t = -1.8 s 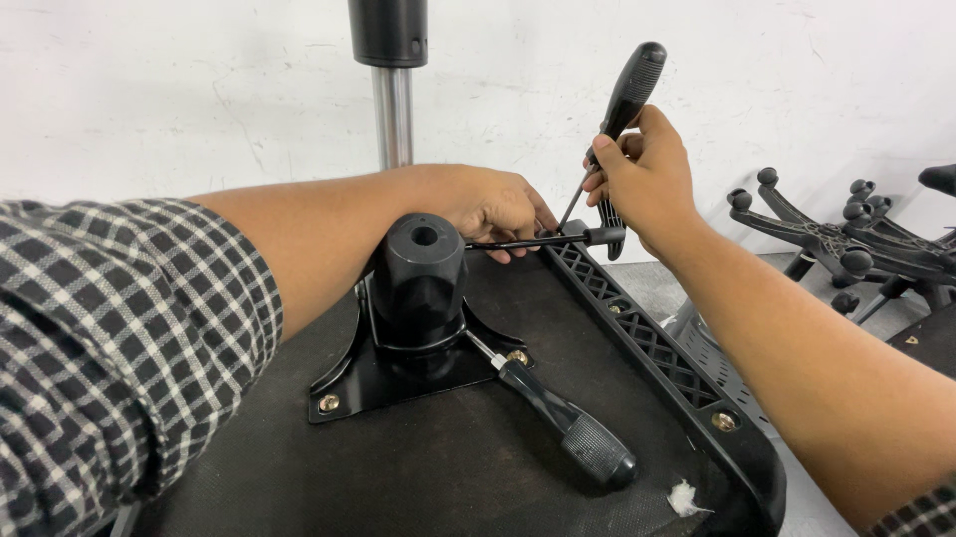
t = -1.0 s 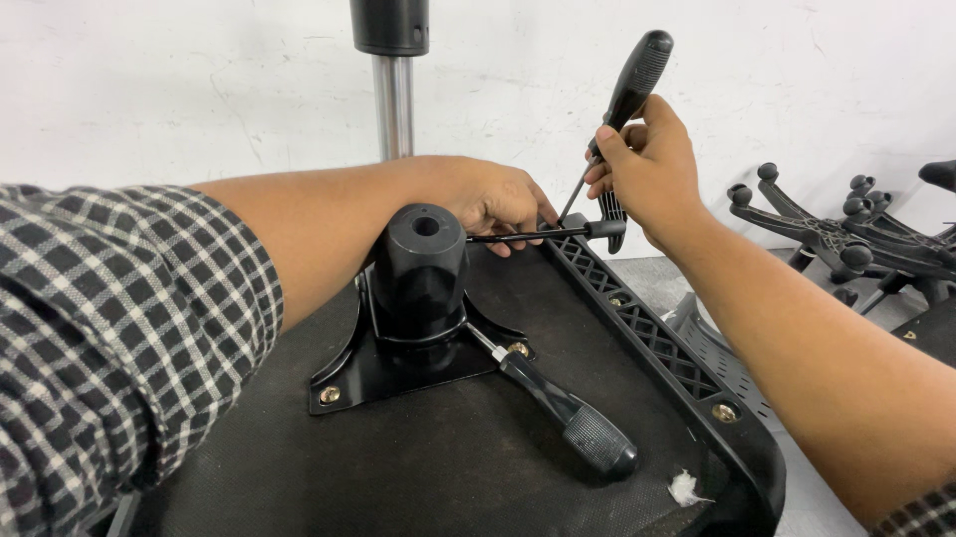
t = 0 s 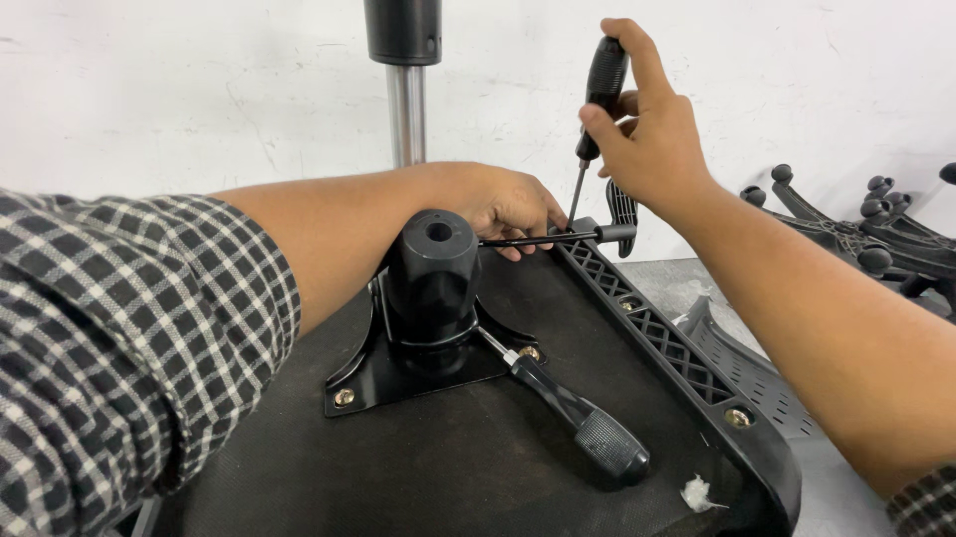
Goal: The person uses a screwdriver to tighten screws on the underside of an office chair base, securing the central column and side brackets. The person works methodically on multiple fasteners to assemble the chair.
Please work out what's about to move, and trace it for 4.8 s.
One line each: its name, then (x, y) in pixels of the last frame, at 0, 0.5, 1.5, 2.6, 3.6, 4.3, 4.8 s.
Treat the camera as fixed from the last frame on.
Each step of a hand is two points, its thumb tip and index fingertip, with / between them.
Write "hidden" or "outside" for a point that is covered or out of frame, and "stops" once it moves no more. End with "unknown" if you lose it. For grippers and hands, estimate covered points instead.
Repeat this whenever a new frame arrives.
left hand: (536, 240)/(557, 226) (538, 240)/(558, 227) (544, 246)/(563, 230) (556, 243)/(564, 231) (574, 202)/(578, 222) (573, 237)/(547, 286) (569, 232)/(533, 286)
right hand: (590, 118)/(612, 28) (586, 111)/(602, 34) (608, 77)/(601, 40) (602, 66)/(588, 33) (588, 49)/(595, 24) (609, 54)/(597, 34) (611, 54)/(606, 63)

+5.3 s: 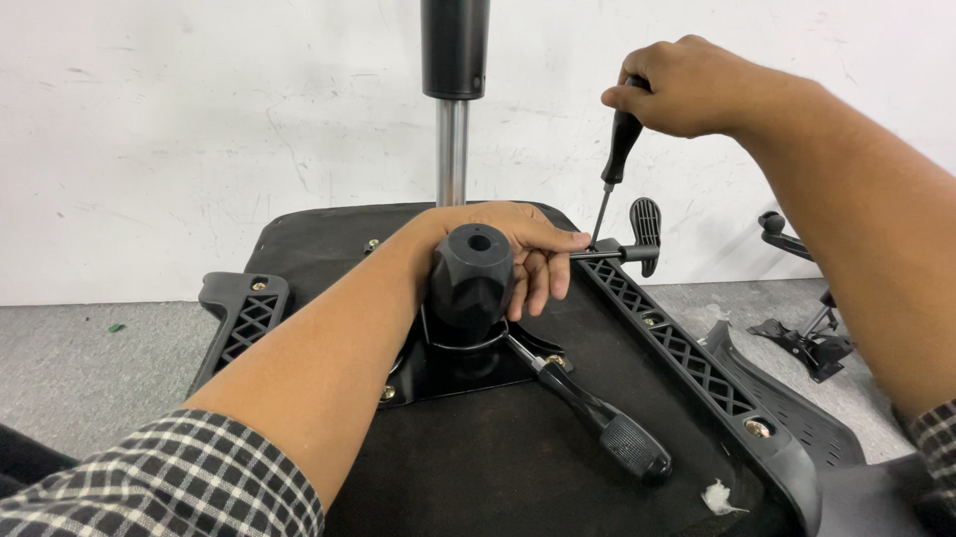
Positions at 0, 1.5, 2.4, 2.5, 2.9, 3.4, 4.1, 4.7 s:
left hand: (587, 237)/(558, 290) (587, 241)/(559, 287) (578, 250)/(552, 280) (582, 246)/(552, 279) (587, 253)/(551, 284) (583, 256)/(550, 286) (584, 242)/(556, 277) (585, 256)/(552, 280)
right hand: (612, 99)/(636, 100) (618, 106)/(631, 114) (626, 121)/(622, 121) (620, 120)/(628, 120) (626, 113)/(616, 126) (633, 116)/(618, 126) (624, 104)/(642, 114) (638, 108)/(616, 116)

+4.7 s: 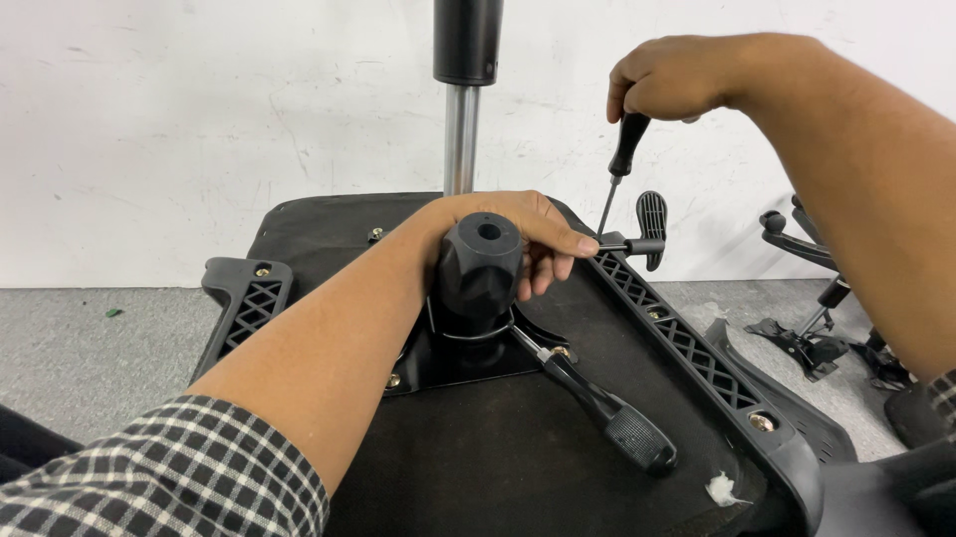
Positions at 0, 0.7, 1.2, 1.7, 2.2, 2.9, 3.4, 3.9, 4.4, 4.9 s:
right hand: (651, 104)/(628, 111) (637, 113)/(633, 113) (635, 105)/(651, 112) (641, 104)/(649, 107) (637, 115)/(647, 109) (632, 100)/(650, 113) (622, 119)/(628, 115) (628, 111)/(644, 109) (622, 117)/(626, 115) (617, 115)/(634, 113)

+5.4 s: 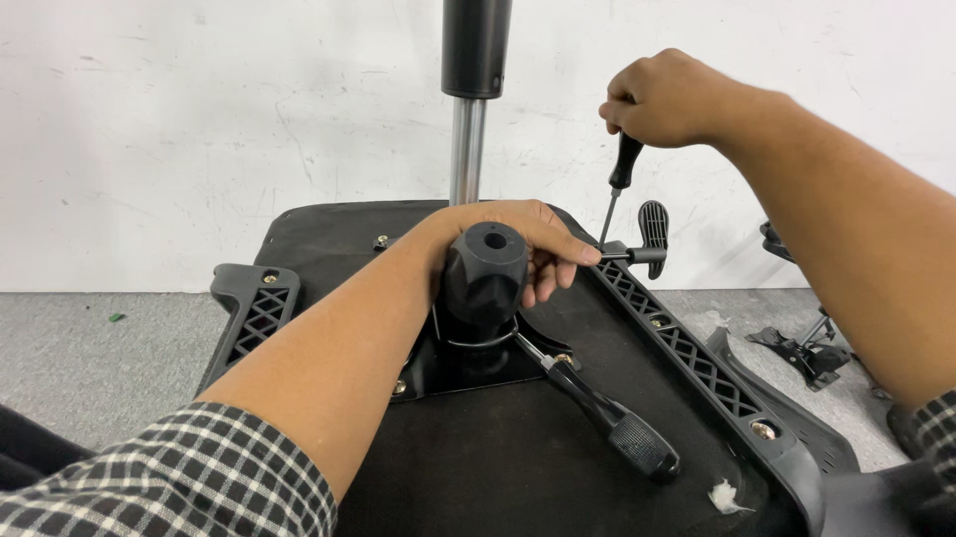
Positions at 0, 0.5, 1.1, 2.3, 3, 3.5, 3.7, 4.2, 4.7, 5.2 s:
black-handled Phillips screwdriver: (627, 154) (637, 150) (627, 159) (627, 146) (636, 147) (631, 148) (619, 150) (613, 162) (636, 206) (626, 229)
left hand: (594, 259)/(563, 281) (599, 253)/(564, 282) (597, 254)/(562, 281) (596, 253)/(565, 285) (593, 249)/(567, 282) (591, 251)/(563, 281) (591, 251)/(563, 281) (594, 250)/(567, 283) (545, 196)/(546, 286) (514, 193)/(529, 259)
right hand: (608, 112)/(620, 125) (634, 62)/(660, 94) (641, 71)/(643, 99) (657, 57)/(623, 80) (647, 98)/(632, 83) (634, 102)/(631, 83) (618, 102)/(621, 79) (599, 146)/(616, 138) (659, 179)/(660, 180) (642, 203)/(644, 204)

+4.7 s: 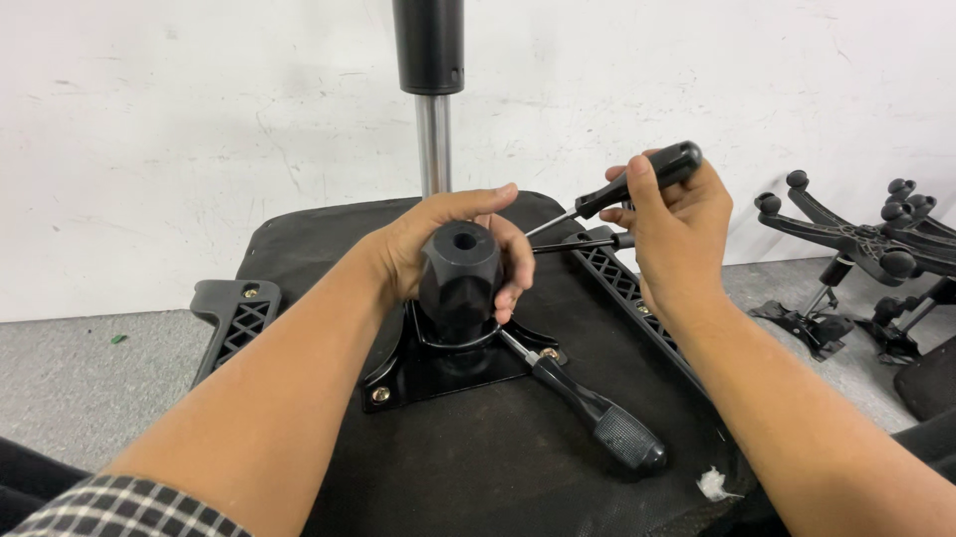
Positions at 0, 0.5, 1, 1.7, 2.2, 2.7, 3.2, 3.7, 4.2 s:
black-handled Phillips screwdriver: (615, 189) (607, 214) (599, 239) (547, 291) (568, 301) (538, 269) (519, 263) (457, 241) (371, 256)
left hand: (516, 187)/(526, 278) (485, 187)/(507, 252) (507, 250)/(505, 255) (512, 294)/(504, 262) (515, 298)/(502, 265) (473, 206)/(502, 260) (508, 236)/(515, 238) (433, 173)/(467, 192) (363, 205)/(377, 213)
right hand: (637, 160)/(638, 161) (621, 186)/(624, 186) (606, 220)/(622, 223) (539, 308)/(551, 284) (562, 313)/(555, 290) (544, 292)/(518, 248) (513, 299)/(503, 244) (533, 265)/(539, 269) (574, 260)/(569, 239)

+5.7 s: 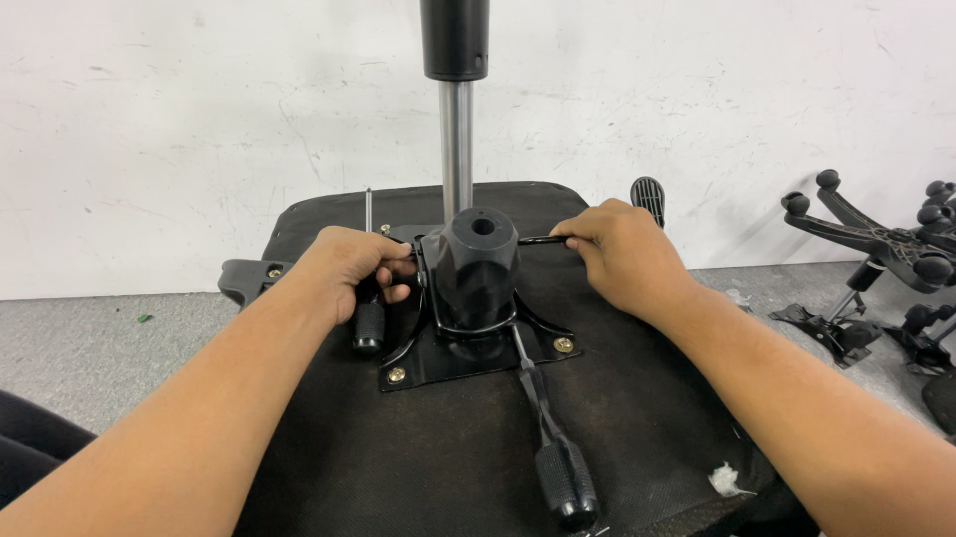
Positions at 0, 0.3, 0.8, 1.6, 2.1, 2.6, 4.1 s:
right hand: (571, 240)/(556, 235) (576, 237)/(563, 229) (571, 242)/(556, 232) (654, 220)/(681, 195) (658, 218)/(653, 206) (658, 222)/(646, 182) (643, 236)/(654, 187)

